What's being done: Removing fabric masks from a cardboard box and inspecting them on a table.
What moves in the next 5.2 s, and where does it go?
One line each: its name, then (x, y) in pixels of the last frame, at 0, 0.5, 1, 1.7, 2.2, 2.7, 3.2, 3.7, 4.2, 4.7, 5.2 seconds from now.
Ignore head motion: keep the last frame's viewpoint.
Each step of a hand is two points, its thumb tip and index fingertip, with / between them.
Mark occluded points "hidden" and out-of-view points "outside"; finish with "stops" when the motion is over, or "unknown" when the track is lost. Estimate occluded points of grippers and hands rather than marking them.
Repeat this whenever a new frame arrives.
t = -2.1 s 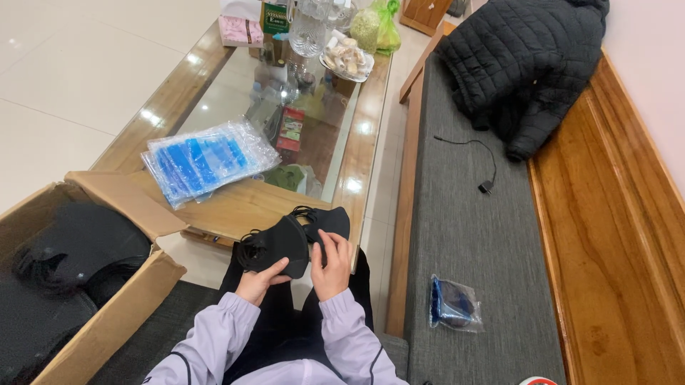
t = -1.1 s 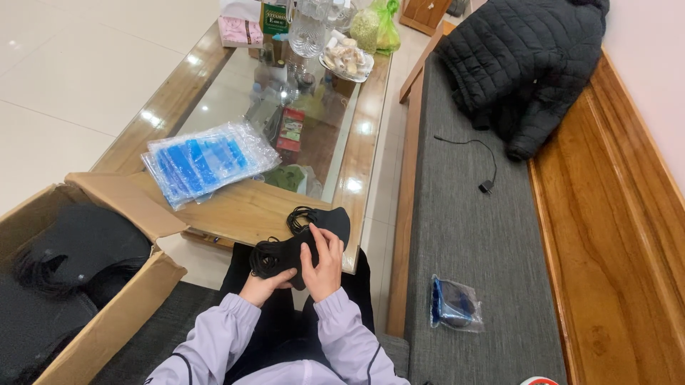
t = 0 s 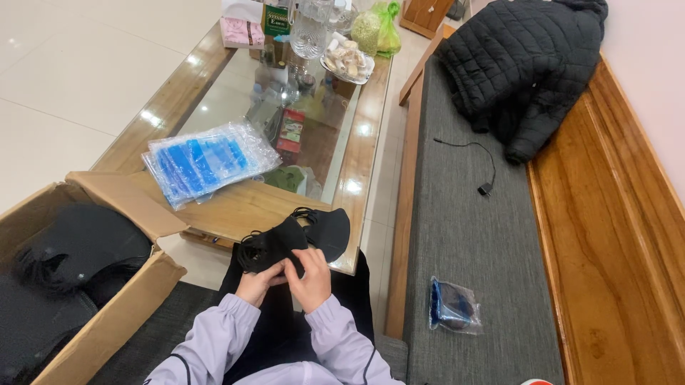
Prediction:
stack of black fabric masks: (275, 247) (274, 246) (267, 241) (274, 245) (276, 246) (282, 250) (284, 258) (271, 245) stops
black fabric mask: (278, 249) (279, 248) (326, 228) (327, 229) (329, 228) (329, 228) (329, 228) (329, 228) (329, 228) hidden hidden
black fabric mask: hidden hidden hidden hidden hidden hidden hidden (273, 247) (276, 249) (324, 229) (326, 228)
right hand: (287, 259)/(292, 254) (303, 252)/(302, 246) (334, 239)/(334, 239) (338, 239)/(349, 235) (330, 240)/(337, 230) (299, 254)/(311, 230) (302, 248)/(304, 238) (285, 259)/(287, 249) (303, 250)/(302, 243) (333, 238)/(333, 237) (340, 236)/(344, 234)

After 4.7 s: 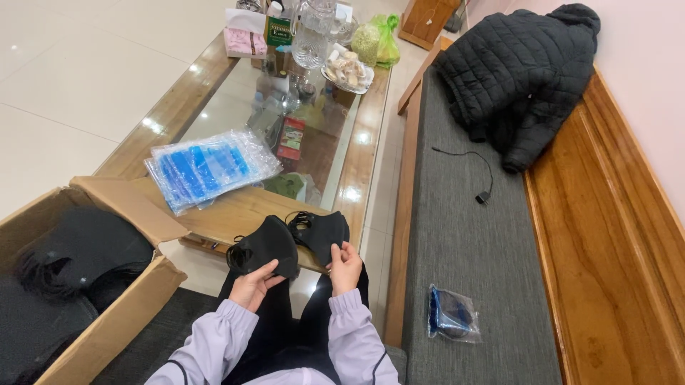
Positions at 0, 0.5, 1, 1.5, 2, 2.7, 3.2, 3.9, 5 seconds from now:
stack of black fabric masks: (267, 248) (269, 249) (270, 250) (269, 249) (270, 248) (270, 248) (271, 248) (273, 251) (288, 265)
left hand: (281, 263)/(275, 264) (282, 265)/(278, 258) (282, 265)/(277, 257) (283, 263)/(280, 259) (283, 262)/(278, 260) (282, 261)/(278, 259) (284, 257)/(276, 265) (286, 262)/(282, 257) (301, 278)/(292, 265)
right hand: (333, 245)/(333, 244) (340, 243)/(344, 241) (339, 244)/(345, 241) (339, 244)/(346, 239) (340, 243)/(346, 239) (341, 243)/(346, 238) (345, 243)/(349, 239) (329, 249)/(337, 237) (305, 255)/(308, 234)

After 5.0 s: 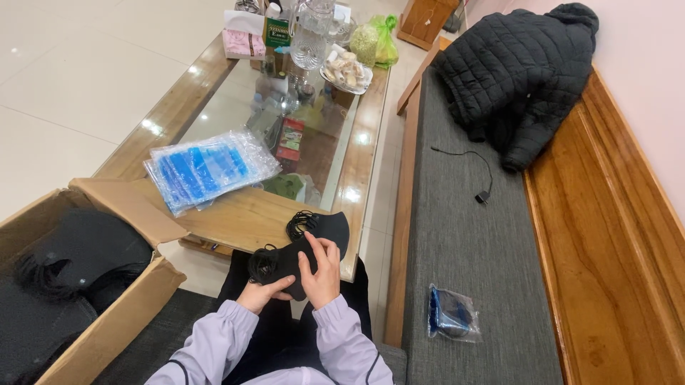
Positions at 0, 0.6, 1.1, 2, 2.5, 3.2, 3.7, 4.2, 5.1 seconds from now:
stack of black fabric masks: (286, 265) (285, 268) (283, 265) (270, 250) (268, 249) (273, 252) (279, 257) (284, 260) (286, 266)
black fabric mask: hidden hidden (285, 265) (276, 262) (327, 232) stops
left hand: (299, 278)/(290, 265) (299, 280)/(292, 270) (297, 277)/(291, 269) (284, 259)/(280, 263) (280, 261)/(278, 264) (285, 263)/(281, 266) (291, 265)/(283, 264) (295, 274)/(289, 263) (298, 280)/(292, 266)
right hand: (303, 255)/(306, 234) (305, 253)/(300, 241) (299, 255)/(298, 251) (303, 255)/(297, 251) (338, 248)/(338, 248) (330, 252)/(338, 242) (321, 250)/(327, 239) (300, 262)/(309, 237) (308, 253)/(305, 241)

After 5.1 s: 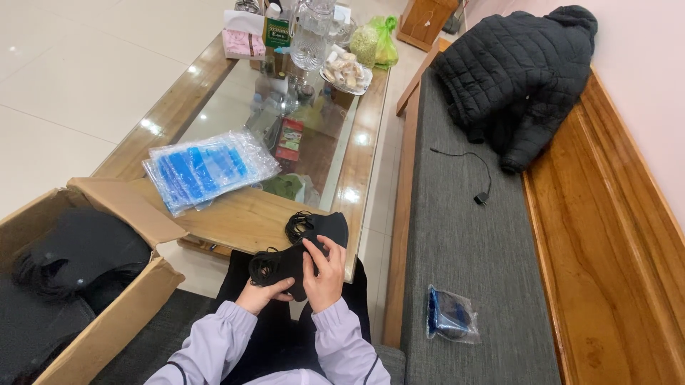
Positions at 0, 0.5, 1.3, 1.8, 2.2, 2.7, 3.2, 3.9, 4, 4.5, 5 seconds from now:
stack of black fabric masks: (285, 266) (279, 262) (271, 249) (264, 247) (264, 246) (266, 247) (270, 248) (279, 257) (280, 258) (284, 266) (275, 255)
black fabric mask: hidden (281, 262) (273, 261) (324, 234) (325, 234) (324, 233) (325, 234) (330, 232) stops
left hand: (296, 280)/(290, 266) (293, 274)/(285, 262) (286, 268)/(280, 261) (276, 260)/(273, 258) (276, 259)/(273, 258) (278, 260)/(271, 264) (279, 261)/(274, 265) (288, 274)/(283, 262) (290, 275)/(285, 262) (298, 282)/(291, 268) (291, 271)/(283, 261)
right hand: (306, 253)/(303, 241) (296, 260)/(302, 254) (299, 259)/(296, 254) (331, 249)/(332, 247) (332, 250)/(337, 245) (332, 250)/(339, 243) (334, 248)/(350, 239) (295, 265)/(307, 237) (295, 262)/(312, 233) (305, 253)/(303, 244) (291, 263)/(293, 258)

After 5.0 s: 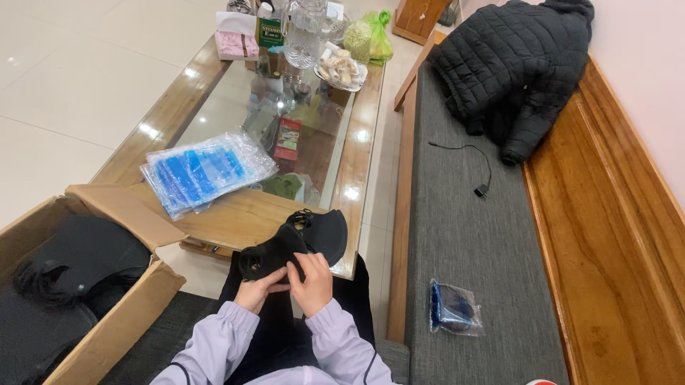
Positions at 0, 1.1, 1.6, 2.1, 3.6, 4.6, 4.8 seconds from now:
stack of black fabric masks: (274, 255) (270, 249) (266, 247) (271, 252) (277, 258) (283, 266) (282, 266)
black fabric mask: (275, 257) (274, 262) (324, 231) stops
left hand: (291, 269)/(283, 260) (282, 269)/(280, 261) (277, 263)/(272, 261) (283, 266)/(278, 261) (286, 272)/(282, 257) (293, 280)/(291, 264) (292, 280)/(291, 263)
right hand: (289, 262)/(292, 256) (303, 259)/(295, 253) (334, 247)/(337, 243) (334, 248)/(346, 238) (296, 256)/(310, 234) (299, 252)/(302, 235) (302, 251)/(303, 236)

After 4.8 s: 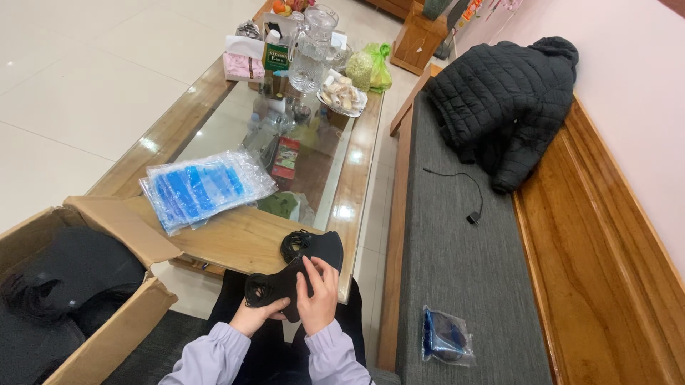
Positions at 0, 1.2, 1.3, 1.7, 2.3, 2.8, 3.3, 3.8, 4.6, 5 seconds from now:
stack of black fabric masks: (279, 287) (264, 271) (266, 271) (263, 273) (259, 267) (260, 268) (266, 272) (272, 275) (280, 287) (274, 282)
black fabric mask: hidden (265, 274) (269, 274) (289, 262) (319, 251) (321, 251) stops
left hand: (288, 302)/(287, 284) (274, 286)/(270, 275) (278, 289)/(272, 271) (276, 289)/(272, 277) (269, 283)/(269, 279) (270, 286)/(264, 280) (278, 289)/(271, 274) (280, 292)/(279, 277) (289, 302)/(287, 285) (284, 295)/(283, 282)
right hand: (302, 273)/(304, 257) (287, 287)/(287, 280) (290, 285)/(292, 277) (314, 273)/(310, 269) (331, 267)/(338, 262) (331, 269)/(338, 261) (331, 268)/(346, 259) (294, 281)/(301, 259) (304, 273)/(301, 268) (293, 279)/(298, 269)

